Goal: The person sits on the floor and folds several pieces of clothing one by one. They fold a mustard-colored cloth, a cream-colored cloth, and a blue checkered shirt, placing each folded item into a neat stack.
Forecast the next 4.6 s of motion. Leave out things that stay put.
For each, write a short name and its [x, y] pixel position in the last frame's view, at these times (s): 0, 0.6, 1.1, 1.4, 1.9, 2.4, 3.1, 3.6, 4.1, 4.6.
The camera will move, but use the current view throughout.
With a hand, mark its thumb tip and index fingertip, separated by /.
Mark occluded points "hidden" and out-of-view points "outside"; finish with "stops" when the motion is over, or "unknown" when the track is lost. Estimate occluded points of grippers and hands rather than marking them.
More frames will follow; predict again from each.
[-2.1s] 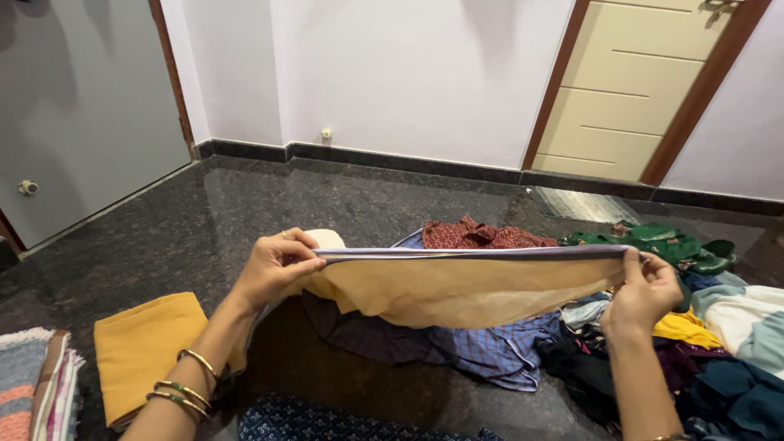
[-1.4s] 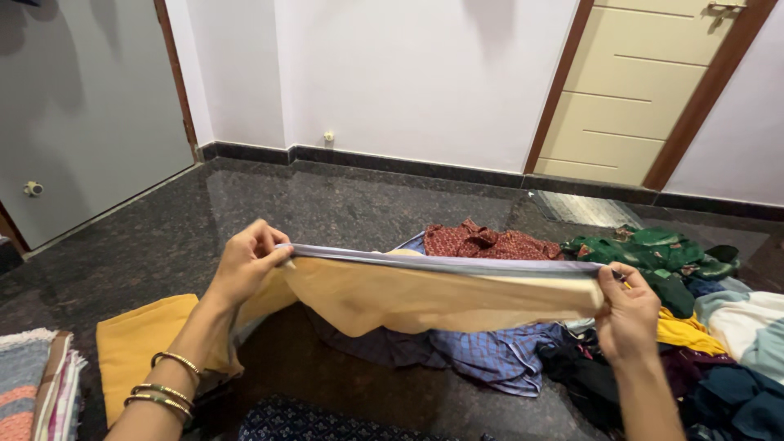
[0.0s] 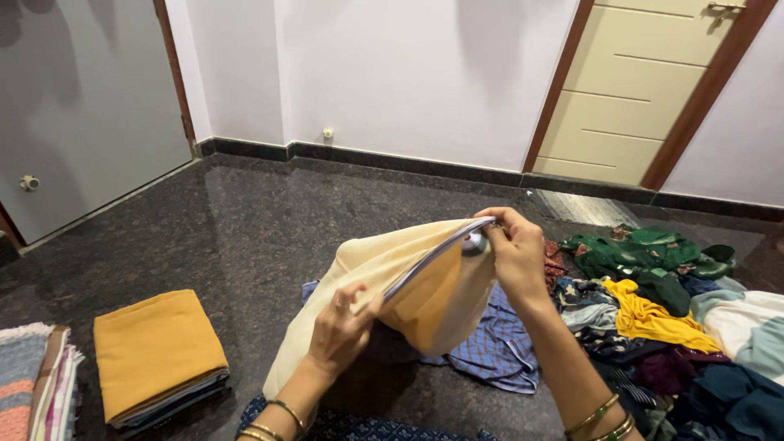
cream cloth with lavender border: [404, 282] [417, 277] [404, 279] [367, 271] [428, 162] [417, 266] [431, 270] [423, 270] [438, 242] [419, 288]
left hand: [362, 315]/[379, 296] [340, 286]/[348, 266] [258, 201]/[263, 196] [270, 241]/[253, 206] [331, 91]/[329, 79] [320, 303]/[316, 300] [305, 287]/[302, 287] [307, 324]/[303, 317] [305, 254]/[315, 238] [313, 275]/[313, 270]
right hand: [486, 221]/[476, 216] [520, 218]/[513, 211] [523, 252]/[511, 246] [476, 350]/[472, 351] [598, 106]/[594, 105] [521, 314]/[520, 314] [510, 321]/[507, 327] [516, 333]/[511, 329] [552, 265]/[547, 257] [504, 388]/[503, 389]

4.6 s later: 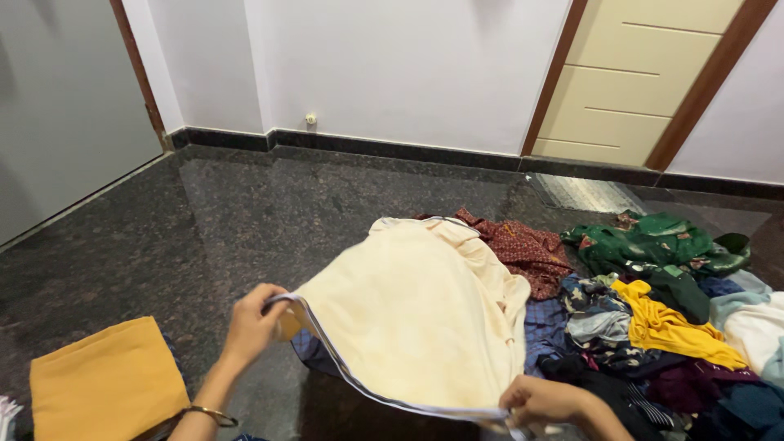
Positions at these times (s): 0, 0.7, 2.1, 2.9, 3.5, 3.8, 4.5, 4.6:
cream cloth with lavender border: [414, 312] [416, 286] [422, 288] [395, 281] [402, 231] [377, 269] [400, 258] [395, 266]
left hand: [286, 304]/[286, 297] [421, 342]/[418, 331] [436, 341]/[432, 322] [270, 293]/[274, 278] [233, 237]/[236, 229] [231, 259]/[227, 252] [261, 256]/[265, 248] [267, 234]/[271, 224]
right hand: [515, 426]/[513, 426] [450, 342]/[446, 339] [446, 341]/[438, 326] [462, 300]/[463, 287] [486, 301]/[500, 296] [496, 338]/[503, 327] [520, 303]/[528, 302] [521, 278]/[542, 269]

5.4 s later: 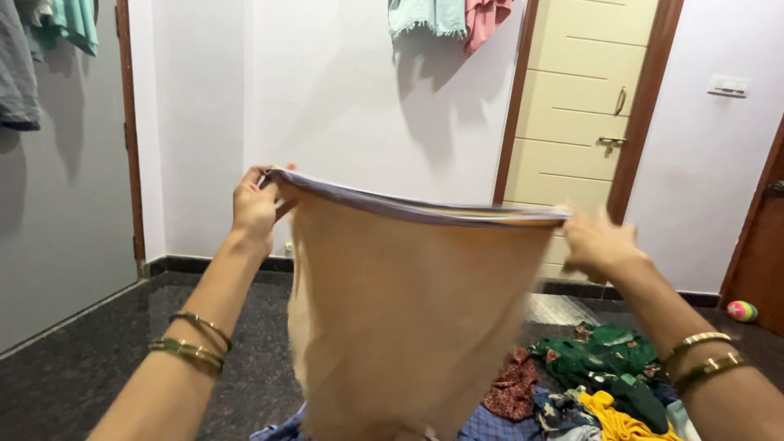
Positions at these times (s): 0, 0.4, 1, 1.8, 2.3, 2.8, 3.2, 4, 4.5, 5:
cream cloth with lavender border: [410, 312] [388, 309] [389, 420] [383, 380] [394, 338] [392, 262] [368, 377] [377, 302] [406, 316] [405, 378]
left hand: [272, 169]/[274, 160] [263, 181]/[271, 177] [309, 429]/[310, 425] [314, 363]/[307, 357] [298, 374]/[309, 366] [308, 240]/[316, 220] [296, 395]/[288, 387] [252, 236]/[266, 227] [259, 251]/[266, 244] [240, 318]/[251, 314]
right hand: [560, 231]/[576, 209] [565, 218]/[577, 230] [549, 436]/[553, 429] [507, 348]/[510, 347] [521, 440]/[522, 438] [537, 264]/[543, 254] [522, 395]/[527, 387] [581, 283]/[581, 285] [569, 295]/[576, 298] [569, 350]/[573, 338]

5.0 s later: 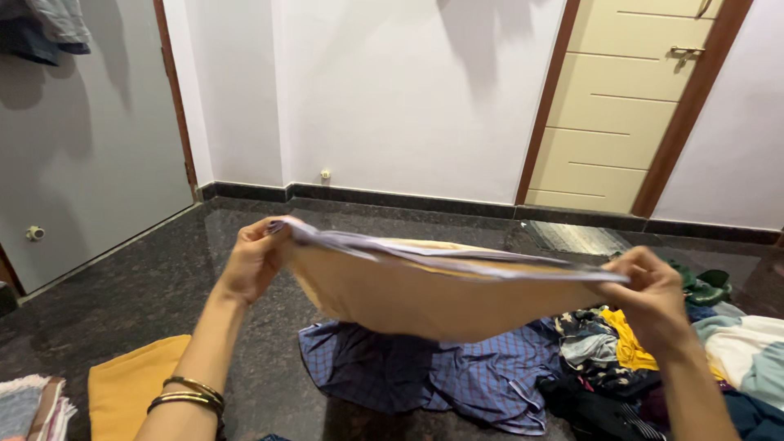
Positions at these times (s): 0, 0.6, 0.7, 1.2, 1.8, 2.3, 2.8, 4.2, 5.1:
cream cloth with lavender border: [435, 292] [408, 333] [408, 344] [412, 332] [405, 259] [426, 204] [423, 195] [427, 224] [454, 221]
left hand: [285, 231]/[295, 228] [395, 263]/[398, 267] [422, 277]/[426, 278] [420, 274]/[438, 264] [367, 170]/[379, 160] [391, 196]/[354, 184] [433, 242]/[411, 235] [391, 117]/[402, 118] [391, 76]/[405, 79]
right hand: [601, 277]/[606, 266] [463, 284]/[473, 279] [438, 289]/[450, 281] [438, 303]/[438, 255] [460, 236]/[409, 217] [491, 156]/[485, 141] [497, 138]/[463, 94] [529, 149]/[521, 133] [588, 71]/[562, 82]

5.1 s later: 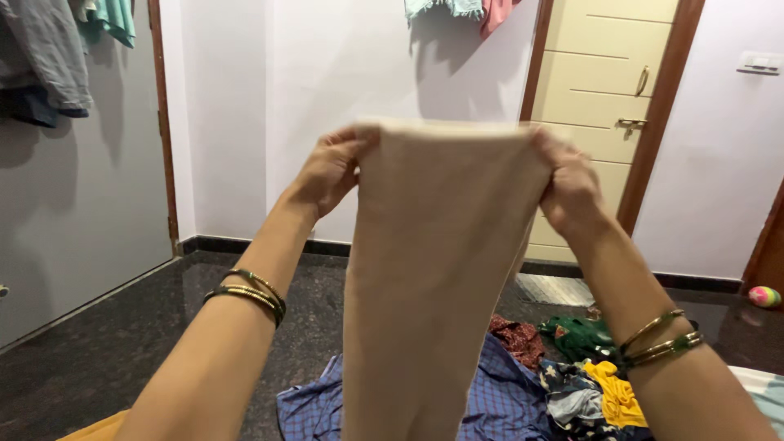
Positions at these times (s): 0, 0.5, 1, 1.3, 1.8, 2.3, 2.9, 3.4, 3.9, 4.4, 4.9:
cream cloth with lavender border: [429, 269] [408, 304] [418, 292] [414, 281] [413, 286] [404, 294] [385, 330] [355, 309] [377, 322] [401, 322] [431, 344]
left hand: [368, 138]/[381, 140] [362, 175]/[369, 184] [386, 198]/[386, 197] [372, 172]/[378, 168] [373, 206]/[379, 203] [356, 205]/[362, 198] [339, 187]/[342, 199] [296, 188]/[302, 187] [333, 196]/[333, 201] [371, 206]/[374, 212] [412, 320]/[406, 262]
right hand: [539, 137]/[519, 144] [498, 169]/[488, 180] [485, 206]/[476, 196] [490, 181]/[487, 157] [485, 197]/[478, 197] [457, 212]/[452, 206] [460, 199]/[447, 208] [399, 205]/[397, 206] [457, 211]/[476, 212] [467, 248]/[490, 211] [430, 240]/[428, 224]

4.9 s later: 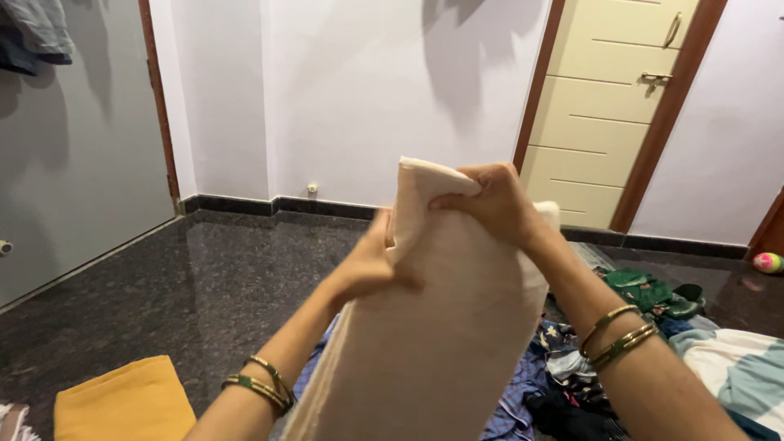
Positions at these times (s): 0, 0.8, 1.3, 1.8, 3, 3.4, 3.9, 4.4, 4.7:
cream cloth with lavender border: [435, 312] [413, 307] [415, 399] [410, 400] [401, 392] [410, 398] [404, 397] [411, 407] [411, 409]
left hand: [416, 287]/[411, 229] [306, 296]/[319, 286] [325, 430]/[323, 419] [321, 416]/[313, 385] [325, 401]/[313, 402] [307, 420]/[306, 419] [315, 412]/[297, 413] [311, 410]/[311, 409] [320, 407]/[328, 406]
right hand: [437, 205]/[436, 188] [540, 277]/[534, 273] [508, 432]/[502, 412] [356, 386]/[353, 363] [403, 363]/[401, 363] [369, 343]/[371, 330] [411, 394]/[414, 376] [410, 421]/[421, 393] [367, 431]/[376, 420]

